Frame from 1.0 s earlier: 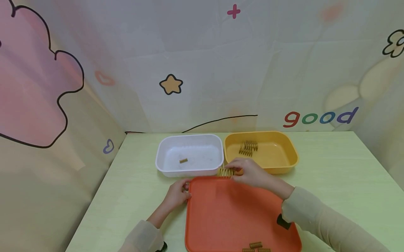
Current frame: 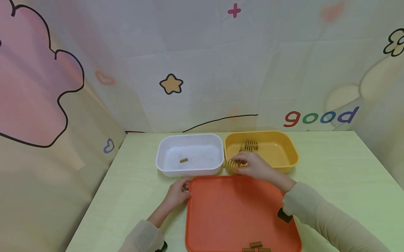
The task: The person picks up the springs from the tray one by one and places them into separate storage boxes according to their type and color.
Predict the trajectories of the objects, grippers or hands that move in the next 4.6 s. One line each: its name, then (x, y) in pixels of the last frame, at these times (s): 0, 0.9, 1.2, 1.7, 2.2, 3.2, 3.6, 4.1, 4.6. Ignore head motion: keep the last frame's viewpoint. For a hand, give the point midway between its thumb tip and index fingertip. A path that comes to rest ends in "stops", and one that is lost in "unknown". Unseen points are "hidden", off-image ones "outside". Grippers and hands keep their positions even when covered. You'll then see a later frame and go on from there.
large yellow coil spring: (234, 165) (236, 161) (236, 159) (239, 157) (238, 155) (239, 157) stops
right hand: (233, 162) (236, 157) (237, 156) (239, 155) stops

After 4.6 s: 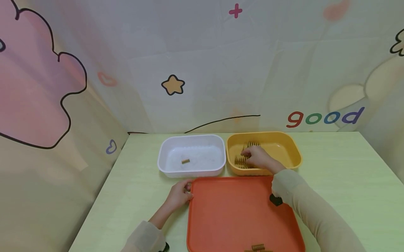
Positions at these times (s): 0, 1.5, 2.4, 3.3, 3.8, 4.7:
right hand: (243, 156) (246, 155) (249, 157) (250, 163) (253, 167) (261, 179)

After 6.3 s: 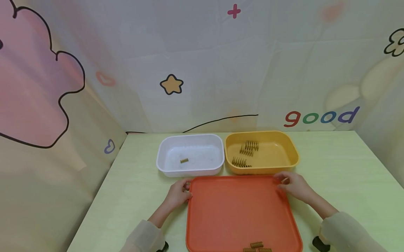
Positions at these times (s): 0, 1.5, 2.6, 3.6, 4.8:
left hand: (195, 183) (195, 184) (204, 190) (217, 203) (229, 216)

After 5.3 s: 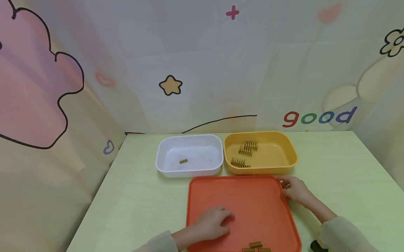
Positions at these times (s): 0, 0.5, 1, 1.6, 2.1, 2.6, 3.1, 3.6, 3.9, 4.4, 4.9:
left hand: (232, 218) (236, 222) (241, 226) (247, 232) (249, 235) (250, 235) (252, 237) stops

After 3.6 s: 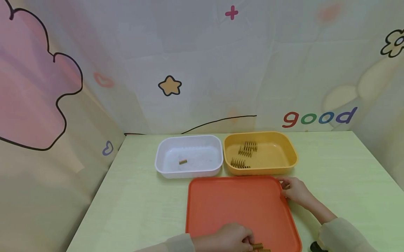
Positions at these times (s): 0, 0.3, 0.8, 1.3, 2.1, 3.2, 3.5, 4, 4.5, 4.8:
small yellow coil spring: (256, 246) (257, 246) (258, 245) (257, 244) (255, 237) (247, 220) (243, 212) (238, 204) (235, 199) (233, 197)
left hand: (251, 239) (252, 239) (255, 237) (253, 237) (251, 230) (244, 214) (240, 207) (237, 200) (234, 195) (232, 193)

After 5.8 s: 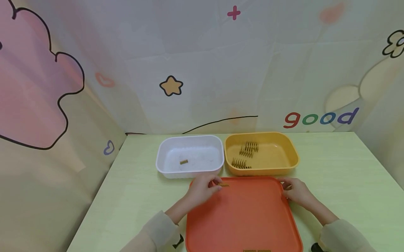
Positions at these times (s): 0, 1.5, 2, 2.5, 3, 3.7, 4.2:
small yellow coil spring: (223, 185) (207, 163) (203, 158) (201, 156) stops
left hand: (223, 181) (208, 162) (204, 158) (202, 156) stops

